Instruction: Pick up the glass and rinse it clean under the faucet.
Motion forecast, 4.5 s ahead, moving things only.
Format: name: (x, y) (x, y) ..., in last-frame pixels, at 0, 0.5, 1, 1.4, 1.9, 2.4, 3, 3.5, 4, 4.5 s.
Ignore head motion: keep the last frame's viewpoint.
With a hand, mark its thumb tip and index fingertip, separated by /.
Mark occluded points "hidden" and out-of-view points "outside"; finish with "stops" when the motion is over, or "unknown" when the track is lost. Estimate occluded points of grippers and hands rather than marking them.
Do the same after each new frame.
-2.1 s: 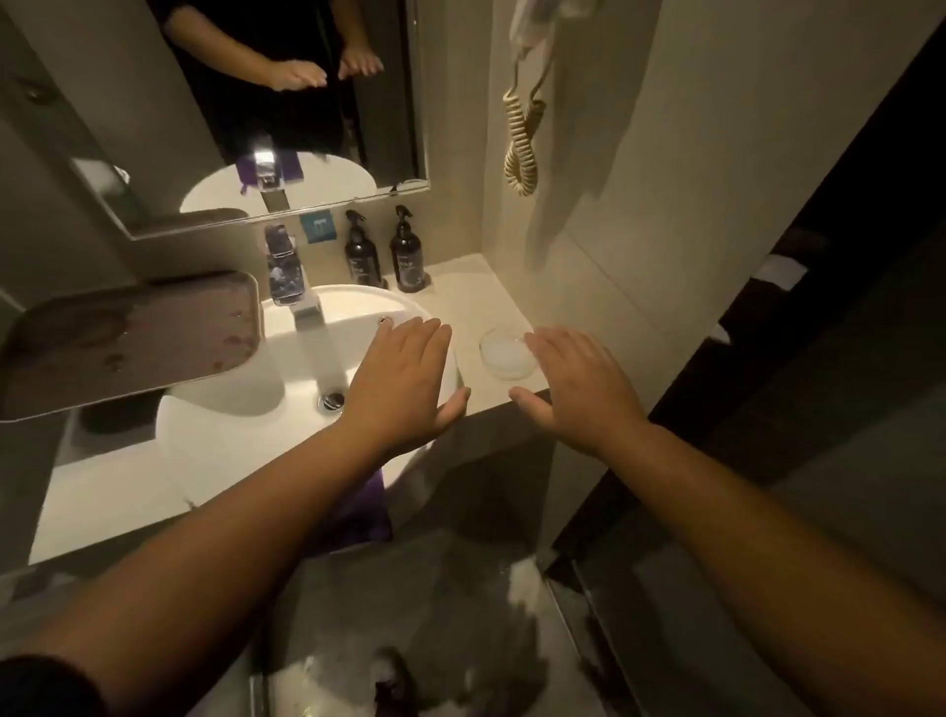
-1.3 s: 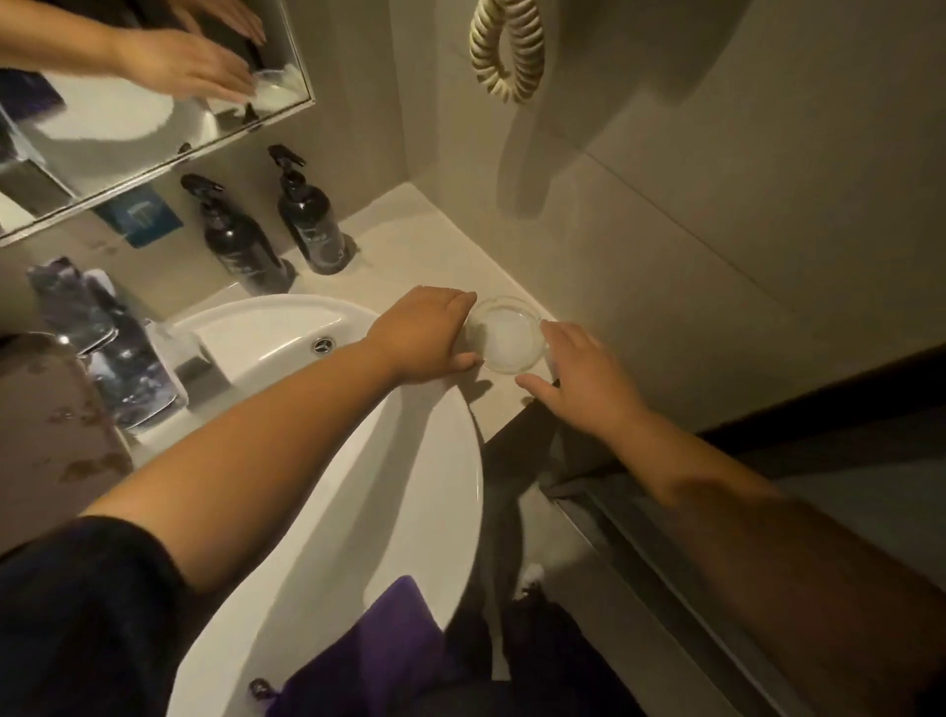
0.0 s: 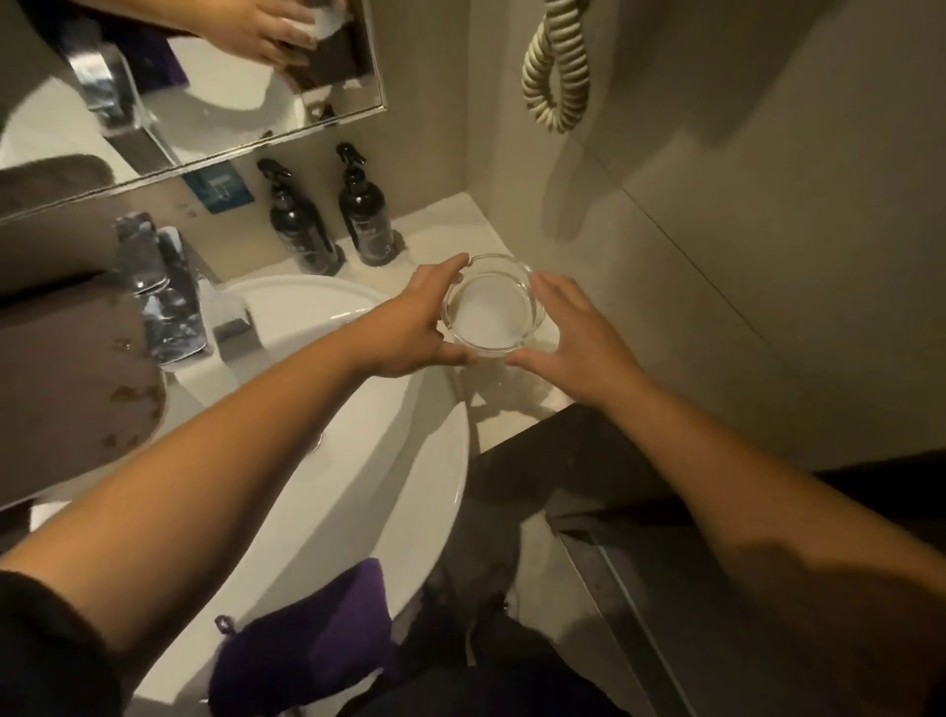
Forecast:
clear round glass dish: (489, 308) (361, 382) (266, 447) (257, 431) (266, 419) (259, 416) (272, 418) (279, 434) (274, 438) (284, 438)
left hand: (479, 359)/(466, 252) (297, 355)/(317, 353) (199, 441)/(237, 426) (187, 425)/(223, 413) (193, 411)/(234, 396) (187, 407)/(230, 390) (257, 446)/(267, 420) (247, 463)/(262, 444) (251, 464)/(270, 445) (256, 459)/(268, 458)
right hand: (503, 353)/(527, 269) (391, 430)/(382, 337) (301, 489)/(266, 403) (197, 300)/(141, 214) (131, 262)/(106, 235) (132, 255)/(85, 224) (297, 400)/(287, 422) (309, 418)/(283, 419) (281, 422)/(261, 420) (305, 407)/(274, 410)

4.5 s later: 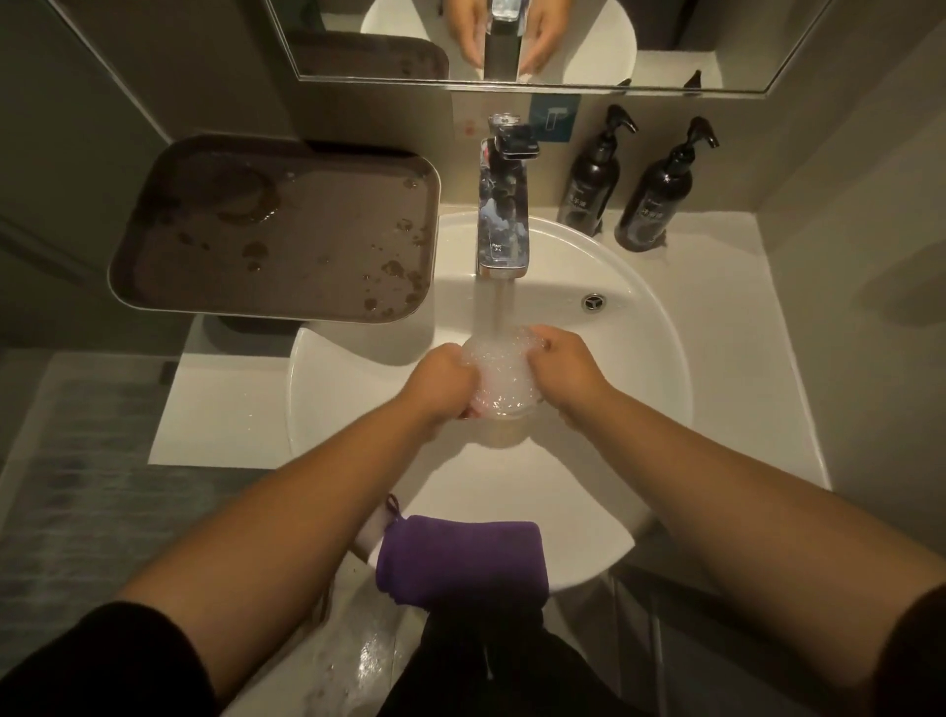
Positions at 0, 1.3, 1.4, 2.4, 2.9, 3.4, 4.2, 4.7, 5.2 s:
clear round glass dish: (504, 373) (502, 361) (508, 361) (499, 345) (504, 344) (505, 333) (514, 331) (500, 348) (491, 348)
left hand: (476, 379)/(486, 383) (475, 317)/(479, 328) (473, 325)/(487, 315) (486, 304)/(481, 317) (510, 323)/(485, 304) (512, 319)/(506, 320) (471, 293)/(501, 320) (468, 312)/(467, 324) (437, 310)/(477, 327)
right hand: (530, 354)/(503, 343) (508, 313)/(492, 337) (536, 300)/(486, 334) (520, 287)/(517, 328) (533, 314)/(508, 328) (541, 311)/(514, 316) (548, 309)/(546, 318) (491, 297)/(495, 318) (525, 328)/(531, 332)

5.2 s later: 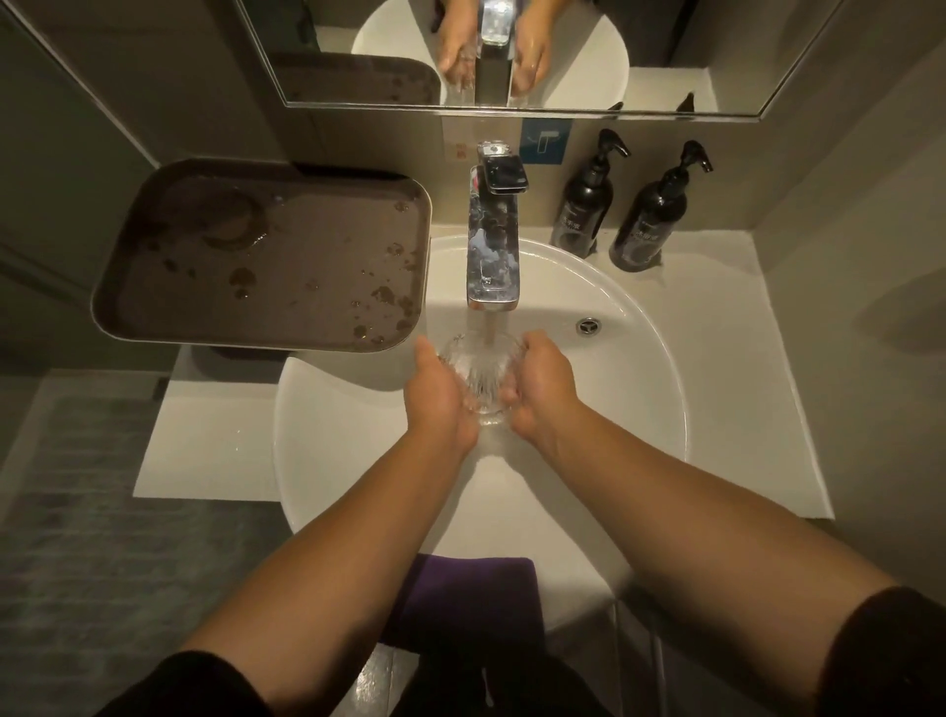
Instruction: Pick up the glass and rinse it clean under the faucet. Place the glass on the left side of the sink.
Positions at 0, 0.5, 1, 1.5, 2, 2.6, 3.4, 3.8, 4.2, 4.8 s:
clear round glass dish: (483, 374) (494, 378) (481, 377) (488, 413) (478, 415) (339, 444) (193, 455) stops
left hand: (429, 336)/(470, 352) (456, 343)/(487, 344) (451, 346)/(458, 353) (435, 350)/(447, 392) (445, 432)/(455, 405) (283, 442)/(293, 439) (140, 472)/(148, 455) (148, 451)/(150, 444) (136, 462)/(108, 410) (325, 587)/(317, 480)
right hand: (519, 354)/(524, 360) (537, 80)/(509, 98) (529, 193)/(527, 171) (520, 338)/(489, 410) (516, 404)/(498, 386) (379, 408)/(392, 408) (230, 442)/(232, 424) (235, 445)/(241, 417) (206, 429)/(229, 394) (415, 565)/(426, 506)

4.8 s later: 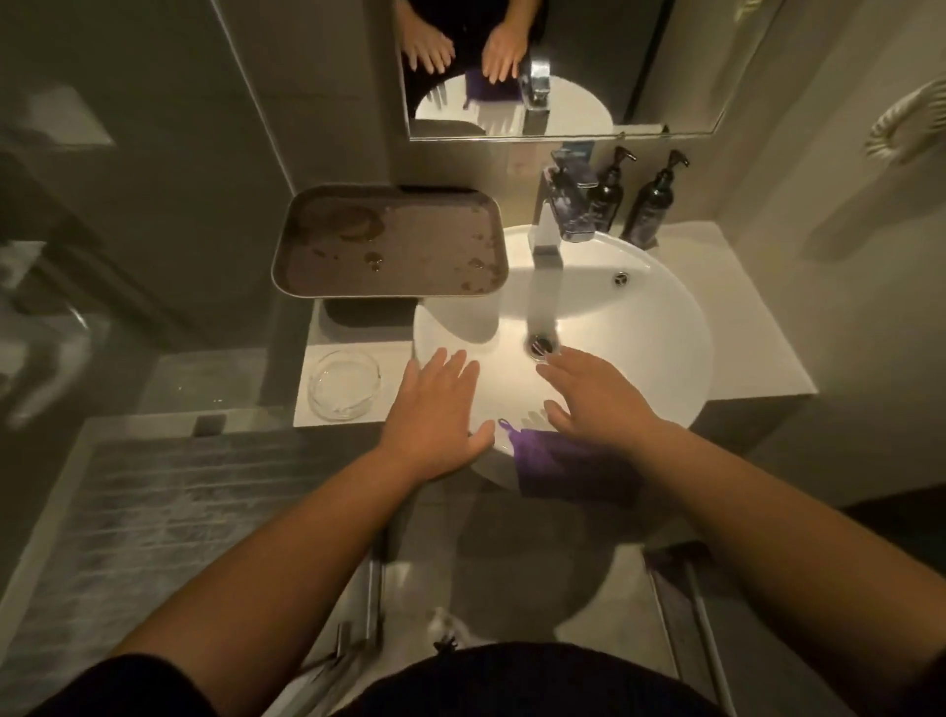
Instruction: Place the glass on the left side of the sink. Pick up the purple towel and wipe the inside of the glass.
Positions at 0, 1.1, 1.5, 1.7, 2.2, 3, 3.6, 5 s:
purple towel: (569, 463) (551, 458) (529, 428) (485, 418) (415, 351) (366, 385) (366, 387) (376, 396)
left hand: (499, 418)/(480, 355) (547, 468)/(553, 449) (494, 409)/(488, 393) (434, 390)/(434, 379) (309, 386)/(313, 380) (310, 391)/(301, 392) (307, 384)/(306, 384) (318, 375)/(315, 377)
right hand: (552, 410)/(549, 377) (589, 471)/(582, 458) (547, 437)/(542, 427) (490, 416)/(461, 398) (397, 341)/(380, 325) (387, 399)/(361, 397) (404, 389)/(348, 392) (396, 383)/(358, 387)

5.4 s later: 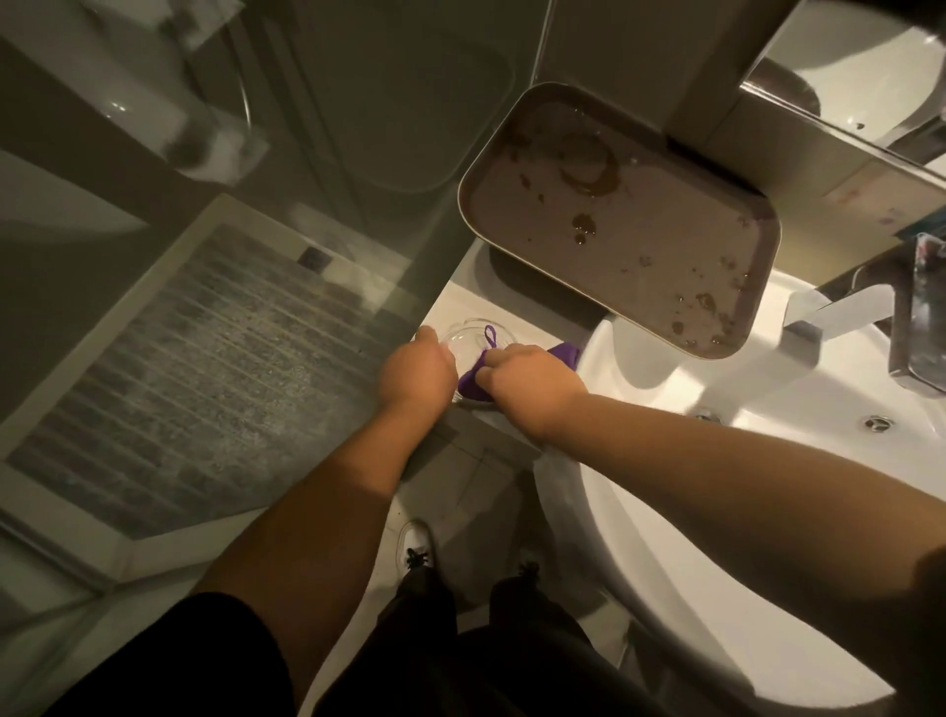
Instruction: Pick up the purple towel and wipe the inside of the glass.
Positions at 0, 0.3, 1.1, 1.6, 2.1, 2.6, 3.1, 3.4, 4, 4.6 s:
purple towel: (480, 377) (483, 368) (479, 363) (468, 370) (471, 367) (477, 360) (463, 367) (471, 357) (479, 355) (478, 353)
left hand: (437, 342)/(421, 340) (446, 324)/(431, 321) (436, 327)/(424, 327) (435, 332)/(419, 333) (426, 331)/(418, 327) (436, 320)/(428, 315) (433, 320)/(417, 324) (428, 322)/(420, 320) (424, 322)/(427, 310) (434, 317)/(425, 315)
right hand: (513, 408)/(481, 378) (527, 398)/(484, 372) (508, 405)/(486, 386) (493, 406)/(462, 376) (484, 399)/(470, 371) (503, 385)/(480, 364) (482, 396)/(464, 375) (491, 386)/(474, 369) (511, 384)/(491, 367) (508, 378)/(489, 361)

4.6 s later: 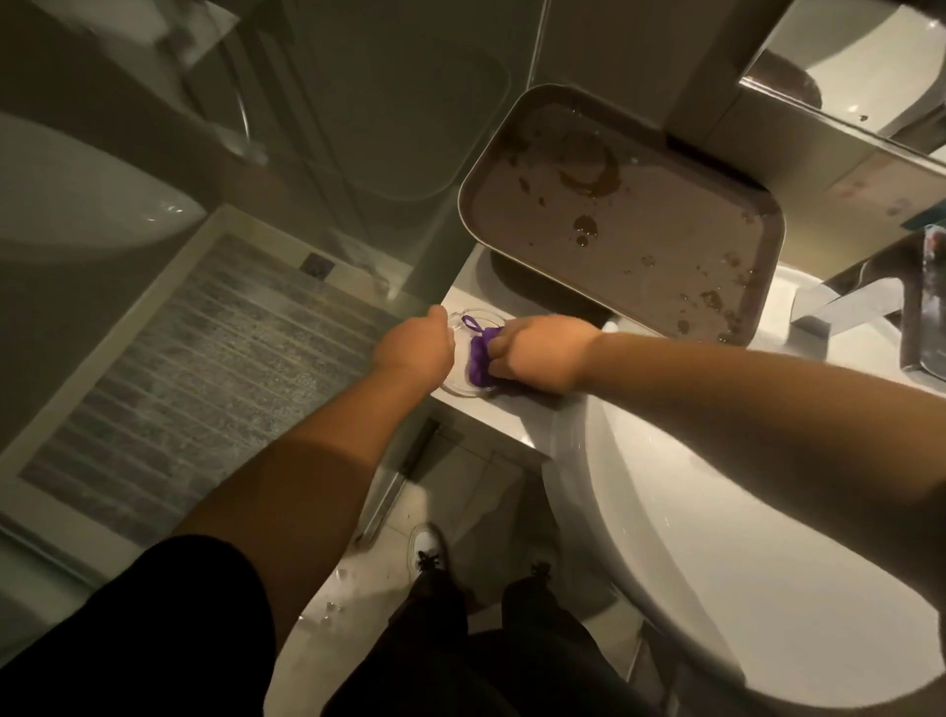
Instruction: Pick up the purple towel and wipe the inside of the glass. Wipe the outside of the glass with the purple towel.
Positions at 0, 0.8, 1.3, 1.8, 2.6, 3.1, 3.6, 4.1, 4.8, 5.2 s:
clear round glass dish: (473, 352) (475, 345) (464, 329) (477, 327) (581, 317) (631, 299) (656, 278) (695, 300) (694, 246) (717, 289)
purple towel: (483, 359) (470, 378) (500, 376) (627, 347) (620, 258) (688, 275) (711, 239) (746, 263) (767, 237) (779, 211)
left hand: (438, 324)/(429, 323) (436, 323)/(426, 325) (425, 311)/(418, 315) (428, 327)/(446, 331) (538, 237)/(534, 284) (590, 245)/(594, 288) (606, 177)/(618, 260) (652, 205)/(648, 283) (615, 186)/(647, 239) (695, 182)/(671, 265)
right hand: (514, 383)/(494, 367) (472, 397)/(466, 379) (506, 369)/(491, 344) (647, 318)/(619, 295) (648, 219)/(598, 193) (711, 240)/(686, 199) (754, 205)/(728, 148) (770, 221)/(732, 181) (811, 213)/(809, 148) (783, 179)/(731, 154)

